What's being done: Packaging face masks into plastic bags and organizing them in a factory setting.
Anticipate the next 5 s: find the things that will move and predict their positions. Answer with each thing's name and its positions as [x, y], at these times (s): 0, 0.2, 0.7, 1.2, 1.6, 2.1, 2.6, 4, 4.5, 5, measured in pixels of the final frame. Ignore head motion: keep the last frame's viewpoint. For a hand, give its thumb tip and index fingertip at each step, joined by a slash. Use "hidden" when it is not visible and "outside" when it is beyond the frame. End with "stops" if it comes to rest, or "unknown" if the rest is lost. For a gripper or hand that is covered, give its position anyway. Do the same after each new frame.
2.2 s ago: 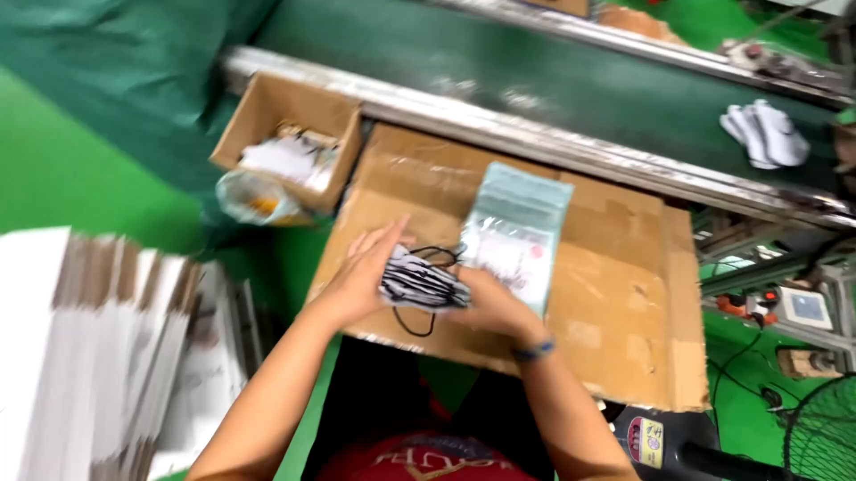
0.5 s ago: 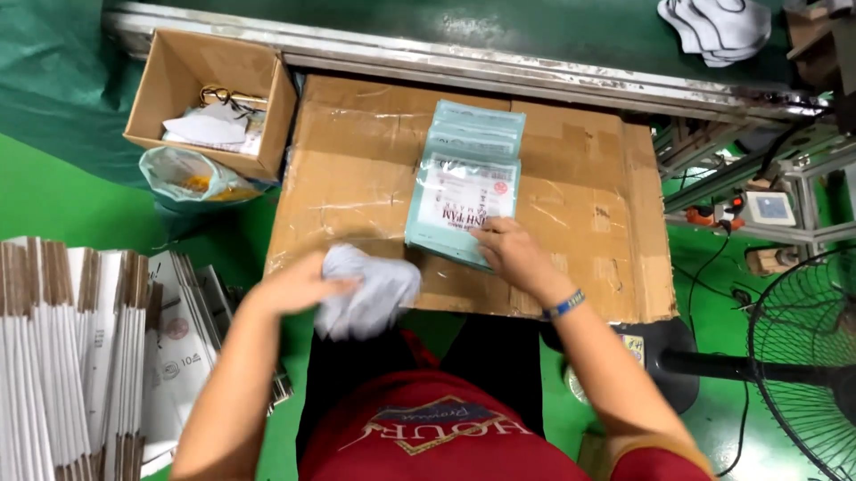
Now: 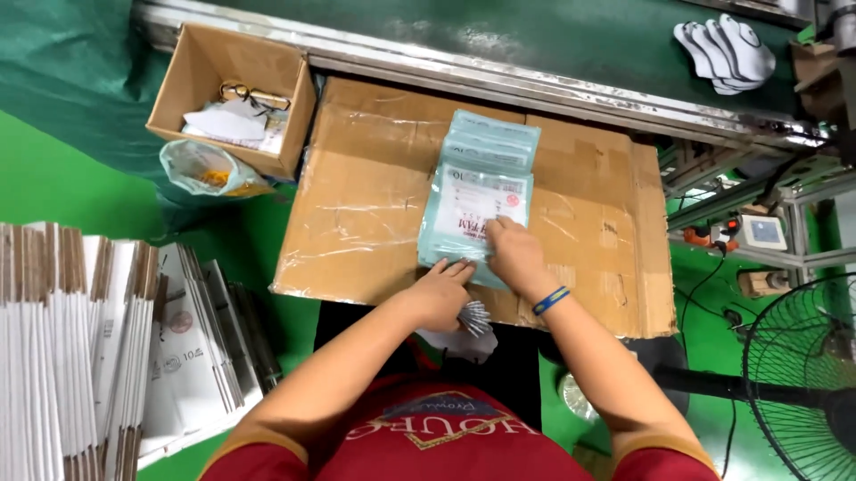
stack of white face masks: [463, 331] [467, 327] [427, 245] [478, 297] [478, 345] [477, 336] [492, 346] [759, 47] stops
teal printed plastic bag: [476, 220] [490, 223] [482, 221] [472, 291] [480, 340] [479, 328] [496, 335] hidden hidden hidden
left hand: [453, 326]/[460, 304] [447, 319]/[454, 295] [435, 245]/[438, 227] [441, 306]/[463, 296] [456, 329]/[456, 321] [460, 318]/[458, 308] [457, 326]/[451, 311] [421, 199]/[415, 176] [446, 245]/[429, 205] [457, 249]/[440, 207]
right hand: [495, 250]/[489, 233] [479, 239]/[463, 232] [440, 262]/[450, 215] [423, 369]/[396, 351] [488, 321]/[479, 314] [486, 315]/[484, 307] [520, 313]/[516, 306] [568, 230]/[571, 220] unknown

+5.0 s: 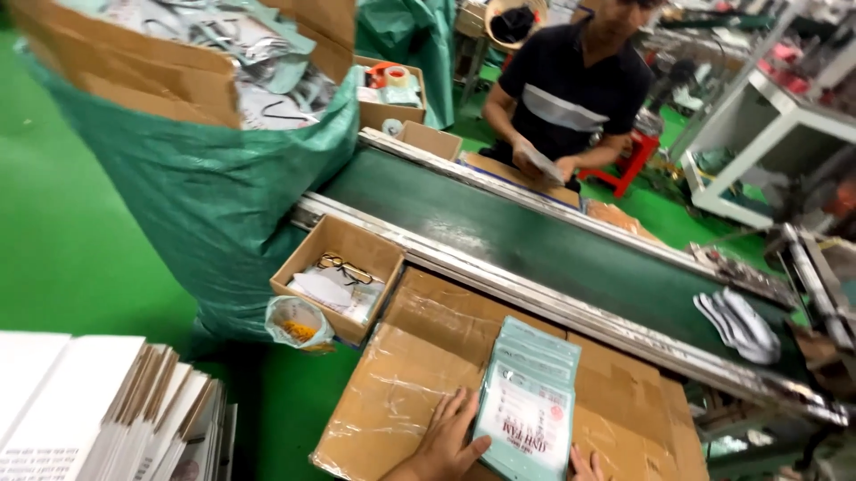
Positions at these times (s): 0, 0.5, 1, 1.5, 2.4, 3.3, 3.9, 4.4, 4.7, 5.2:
stack of white face masks: [738, 325] [738, 325] [738, 325] [675, 305] [603, 271] [416, 438] outside [387, 457] outside outside
left hand: [489, 441]/[474, 394] [449, 445]/[447, 405] [444, 440]/[445, 405] [429, 444]/[432, 411] [596, 293]/[559, 272] [393, 475]/[387, 366] [382, 478]/[383, 435] outside/[376, 433] outside/[384, 447] outside
right hand: [567, 468]/[569, 445] outside/[548, 463] outside/[549, 466] [666, 333]/[702, 324] [594, 308]/[598, 298] [418, 474]/[414, 423] outside/[397, 436] outside/[400, 448] outside/[390, 463] outside

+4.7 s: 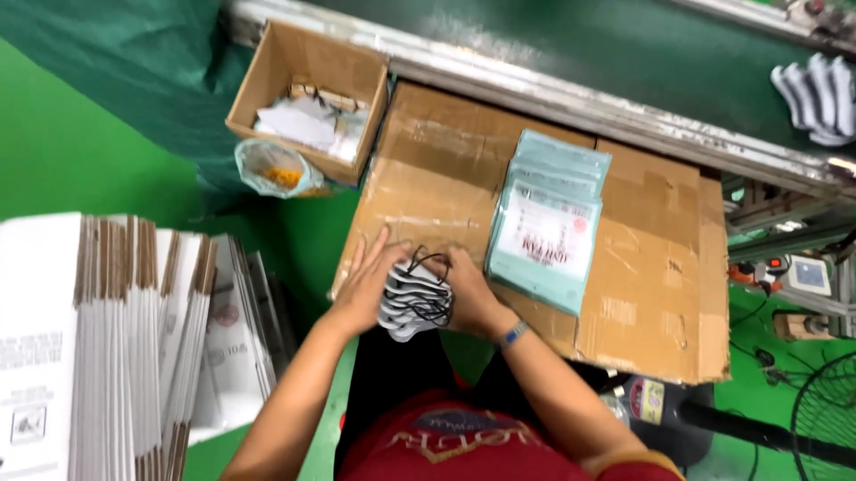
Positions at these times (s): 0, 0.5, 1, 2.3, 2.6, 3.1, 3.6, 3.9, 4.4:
stack of white face masks: [415, 297] [473, 305] [523, 345] [529, 301] [542, 299] [560, 394] [586, 409] [591, 407] [593, 393]
teal printed plastic bag: [546, 243] [546, 243] [537, 232] [579, 284] [607, 292] [550, 383] [572, 394] [579, 393] [588, 379]
left hand: [406, 290]/[409, 256] [444, 348]/[450, 294] [499, 344]/[499, 316] [519, 288]/[520, 272] [525, 303]/[535, 290] [524, 412]/[539, 401] [550, 367]/[558, 328] [568, 380]/[565, 351] [576, 375]/[574, 355]
right hand: [418, 313]/[416, 270] [457, 315]/[453, 290] [534, 285]/[538, 278] [570, 289]/[565, 270] [538, 313]/[557, 273] [534, 411]/[530, 359] [572, 363]/[564, 354] [588, 367]/[581, 356] [602, 370]/[592, 355]

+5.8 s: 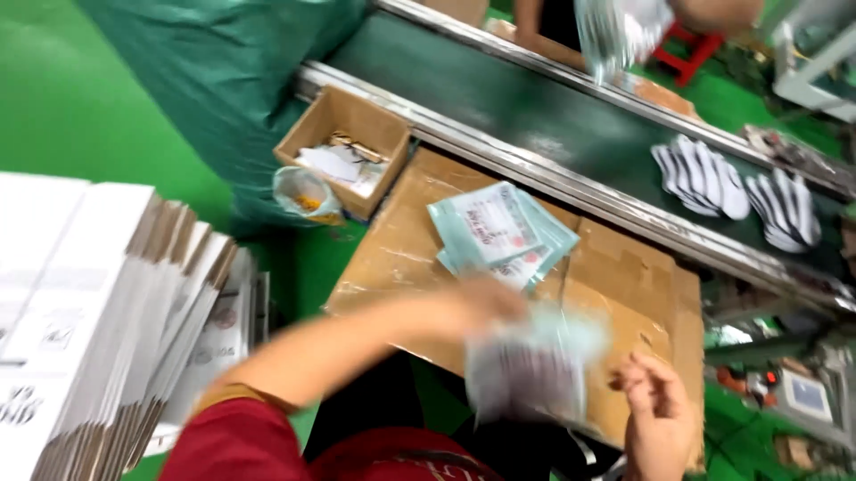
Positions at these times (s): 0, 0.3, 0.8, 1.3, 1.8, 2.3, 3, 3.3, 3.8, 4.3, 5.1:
stack of white face masks: [785, 208] [785, 208] [785, 208] [785, 208] [659, 157] [642, 141] [544, 271] [483, 336] [501, 349] [415, 355] [450, 355]
teal printed plastic bag: [484, 227] [484, 227] [499, 247] [507, 245] [507, 245] [507, 245] [507, 245] [507, 245] [507, 245] [500, 259] [499, 265]
left hand: [496, 318]/[515, 303] [347, 100]/[345, 75] [448, 232]/[442, 207] [448, 242]/[445, 223] [452, 244]/[447, 223] [644, 151]/[597, 142] [526, 289]/[541, 215] [470, 342]/[477, 293] [478, 370]/[476, 327] [398, 355]/[411, 330] [454, 347]/[465, 322]
right hand: [632, 380]/[632, 365] [654, 387]/[645, 379] [527, 298]/[556, 277] [634, 223]/[661, 204] [671, 181]/[674, 192] [645, 172]/[646, 171] [545, 315]/[546, 283] [484, 342]/[484, 311] [497, 360]/[497, 336] [478, 288]/[478, 276] [493, 267]/[483, 254]

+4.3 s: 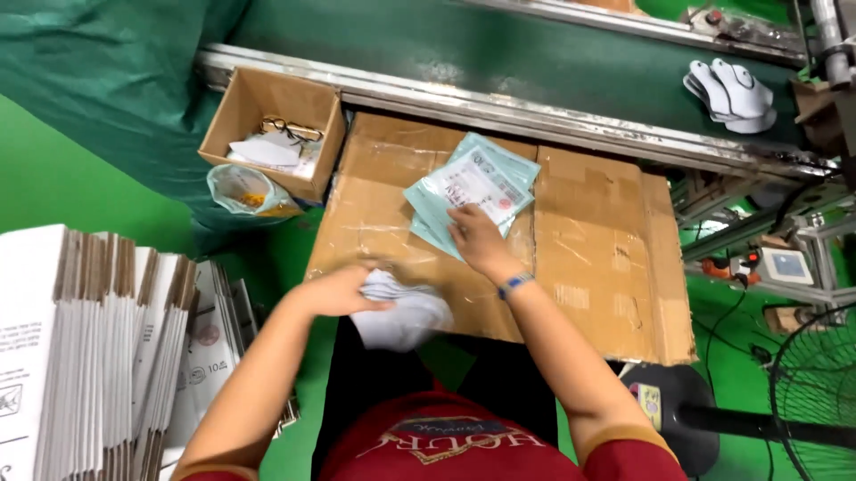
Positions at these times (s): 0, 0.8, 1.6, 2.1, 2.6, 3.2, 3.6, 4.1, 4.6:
stack of white face masks: [399, 310] [437, 303] [429, 244] [474, 301] [503, 395] [513, 375] hidden hidden hidden
teal printed plastic bag: [465, 198] [465, 203] [486, 233] [469, 296] [503, 383] [516, 363] outside hidden hidden
stack of white face masks: [730, 95] [730, 95] [730, 95] [730, 95] [730, 95] [730, 95] [730, 95] [601, 71] [614, 52]
left hand: [387, 315]/[395, 288] [441, 295]/[448, 268] [435, 243]/[433, 227] [463, 306]/[480, 301] [488, 376]/[487, 367] [505, 329]/[495, 323] outside/[184, 28] [528, 102]/[503, 101] [618, 74]/[577, 57]
right hand: [452, 232]/[450, 220] [460, 207]/[448, 197] [444, 248]/[451, 211] [444, 344]/[438, 330] [512, 370]/[502, 355] [561, 319]/[558, 314] [626, 159]/[644, 138] [620, 100]/[634, 89] [615, 92]/[626, 78]

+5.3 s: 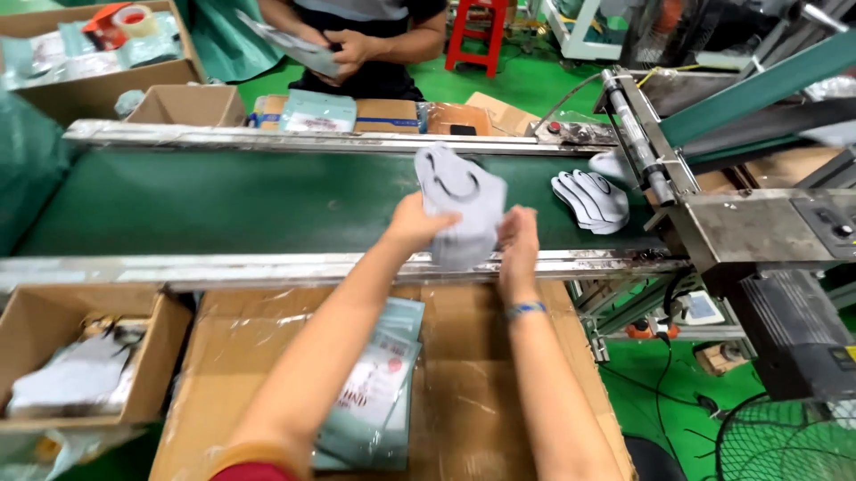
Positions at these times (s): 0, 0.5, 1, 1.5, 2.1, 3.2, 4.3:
stack of white face masks: [460, 206] [293, 475] outside outside outside outside [300, 422]
teal printed plastic bag: [368, 390] [368, 390] [368, 390] [368, 390] [368, 390] [356, 360] [356, 421]
left hand: [453, 225]/[447, 208] outside/[265, 404] outside/[285, 455] outside/[286, 452] outside outside/[357, 445] [319, 406]/[321, 387]
right hand: [508, 221]/[500, 210] [349, 475]/[337, 434] outside outside/[330, 472] [339, 459]/[329, 445] [358, 385]/[349, 359] [299, 440]/[300, 391]

